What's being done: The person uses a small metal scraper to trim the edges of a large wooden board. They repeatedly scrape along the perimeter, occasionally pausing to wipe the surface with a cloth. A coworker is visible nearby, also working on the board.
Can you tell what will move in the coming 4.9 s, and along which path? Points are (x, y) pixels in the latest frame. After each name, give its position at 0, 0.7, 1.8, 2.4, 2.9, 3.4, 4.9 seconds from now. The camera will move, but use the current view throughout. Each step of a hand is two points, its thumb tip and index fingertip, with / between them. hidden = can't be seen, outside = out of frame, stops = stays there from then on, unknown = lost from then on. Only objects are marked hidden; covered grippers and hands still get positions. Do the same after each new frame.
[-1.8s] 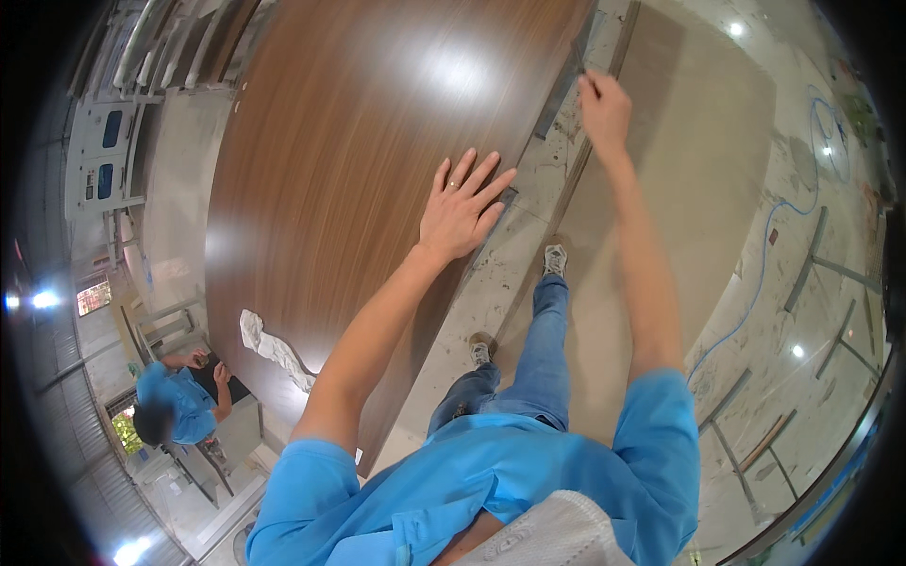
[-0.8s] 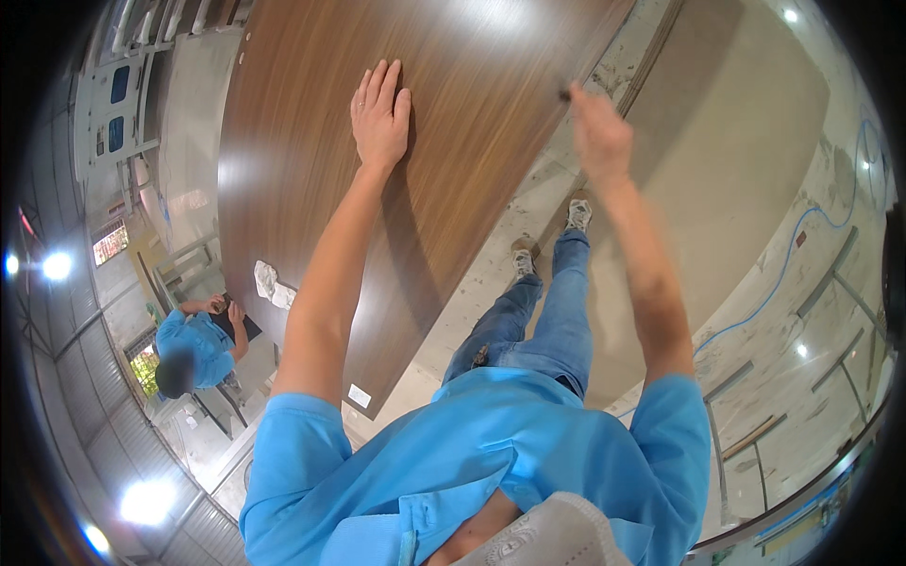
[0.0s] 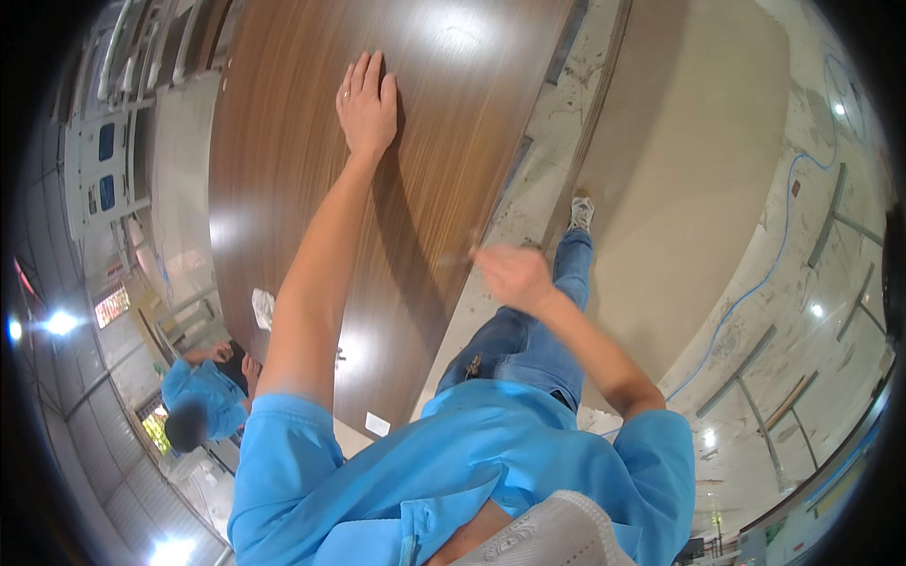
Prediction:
small metal scraper blade: (454, 259) hidden (644, 5) outside outside outside outside
left hand: (390, 77)/(376, 53) (387, 90)/(373, 65) (548, 56)/(548, 22) outside outside outside outside
right hand: (493, 255)/(480, 241) outside (639, 17)/(641, 10) outside outside outside outside

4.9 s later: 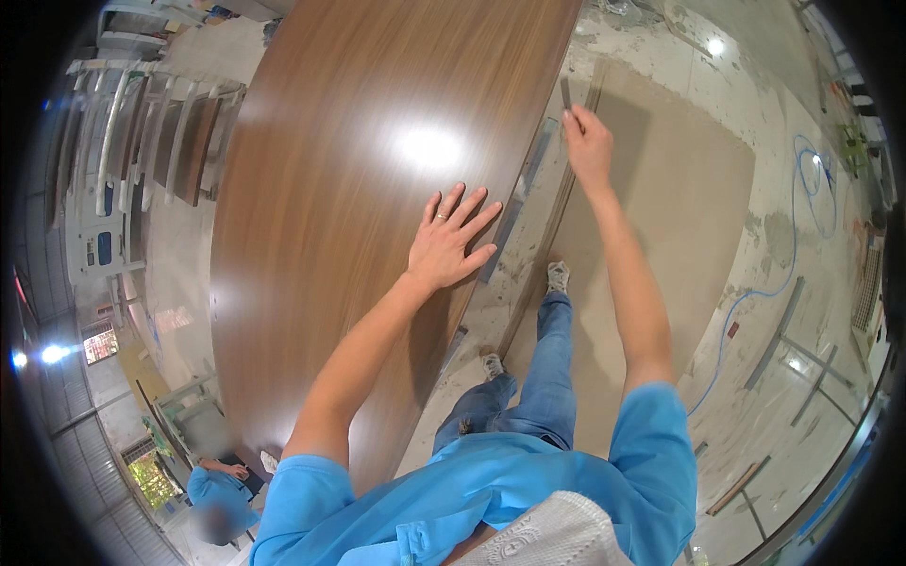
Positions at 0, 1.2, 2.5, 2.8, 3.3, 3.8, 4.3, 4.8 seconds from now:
small metal scraper blade: (566, 95) hidden hidden (481, 249) (549, 165) outside (569, 58) (505, 192)
left hand: (492, 246)/(495, 203) (491, 147)/(484, 112) (369, 202)/(352, 181) (367, 196)/(352, 175) (388, 162)/(360, 146) (419, 115)/(395, 90) (421, 107)/(396, 83) (425, 139)/(412, 115)
right hand: (566, 115)/(569, 110) (580, 31)/(570, 23) (517, 198)/(503, 186) (495, 265)/(482, 248) (552, 174)/(556, 166) outside (591, 5)/(592, 5) (516, 210)/(504, 190)

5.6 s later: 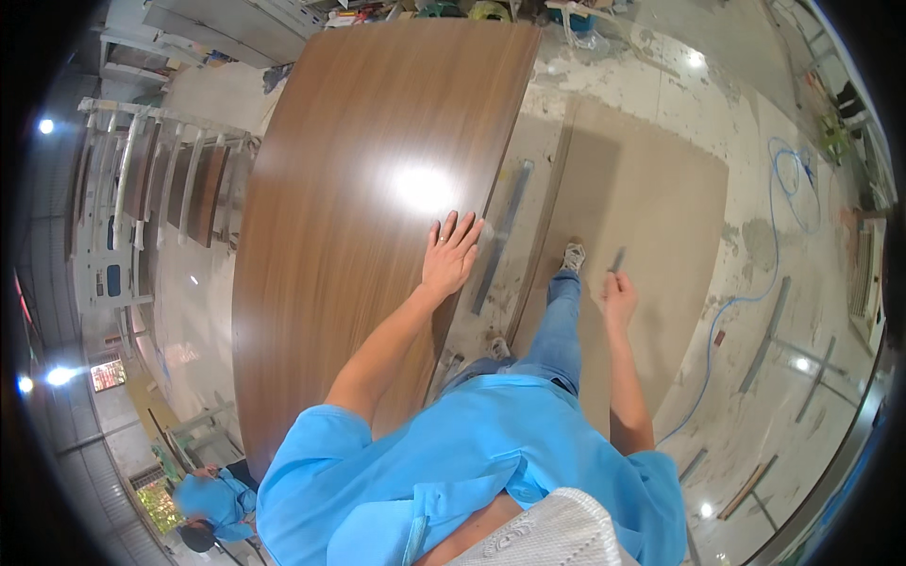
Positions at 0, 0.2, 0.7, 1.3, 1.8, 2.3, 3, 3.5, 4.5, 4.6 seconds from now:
small metal scraper blade: (617, 262) (650, 227) (639, 142) (525, 41) (536, 39) (538, 42) (513, 115) (535, 27) (506, 136) (498, 163)
left hand: (474, 249)/(477, 222) (489, 172)/(494, 146) (526, 65)/(530, 48) (369, 208)/(351, 197) (375, 207)/(355, 196) (376, 206)/(356, 195) unknown
right hand: (609, 274)/(604, 274) (641, 238)/(636, 238) (637, 152)/(638, 156) (538, 48)/(529, 43) (543, 51)/(534, 43) (546, 55)/(536, 47) (533, 116)/(518, 105) (547, 33)/(544, 30) (519, 146)/(509, 133) (513, 172)/(499, 158)

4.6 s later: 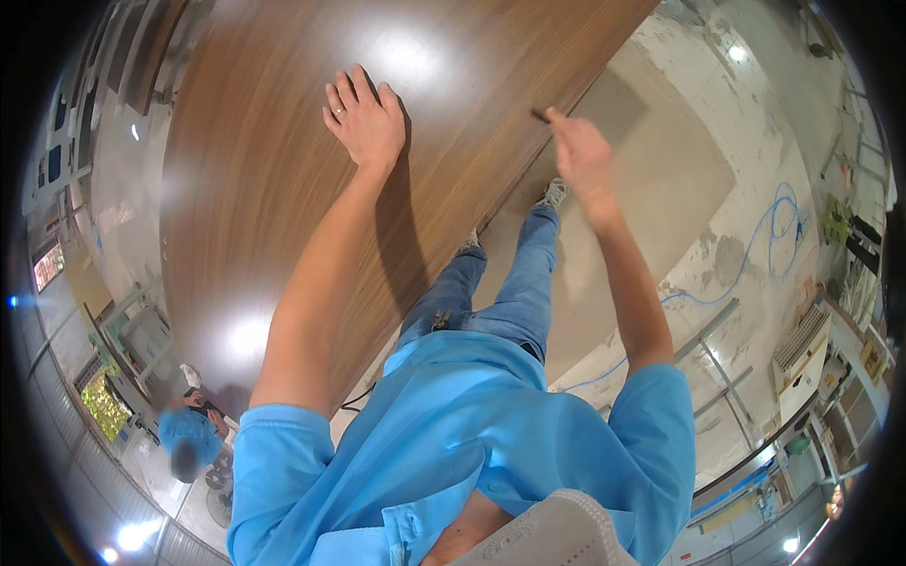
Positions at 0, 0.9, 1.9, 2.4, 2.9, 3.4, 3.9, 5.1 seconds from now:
small metal scraper blade: (542, 115) (598, 56) (512, 161) (467, 220) (393, 345) (589, 232) (650, 29) (612, 38)
left hand: (384, 86)/(352, 67) (381, 91)/(348, 71) (317, 208)/(302, 181) (316, 211)/(301, 185) (377, 274)/(372, 245) (471, 222)/(489, 194) (565, 102)/(580, 73) (343, 159)/(327, 129)
right hand: (556, 133)/(547, 111) (605, 68)/(601, 54) (472, 243)/(462, 230) (479, 232)/(467, 216) (407, 354)/(397, 345) (573, 240)/(572, 231) (644, 44)/(645, 45) (610, 58)/(608, 49)

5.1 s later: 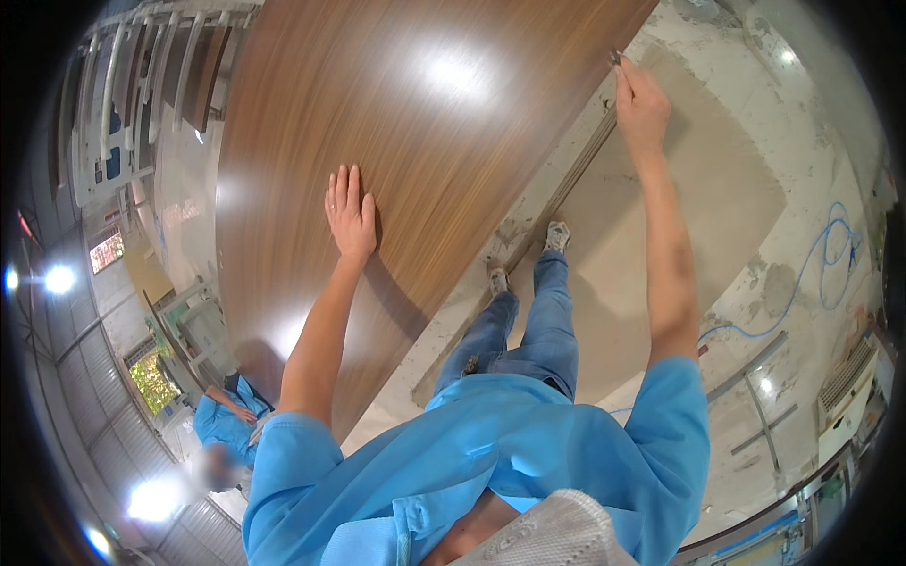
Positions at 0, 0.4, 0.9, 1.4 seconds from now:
small metal scraper blade: (616, 58) (467, 248) (453, 255) (442, 267)
left hand: (368, 195)/(353, 167) (374, 186)/(359, 158) (382, 174)/(366, 147) (384, 172)/(368, 146)
right hand: (615, 82)/(613, 71) (497, 246)/(485, 227) (483, 263)/(470, 245) (463, 285)/(453, 270)

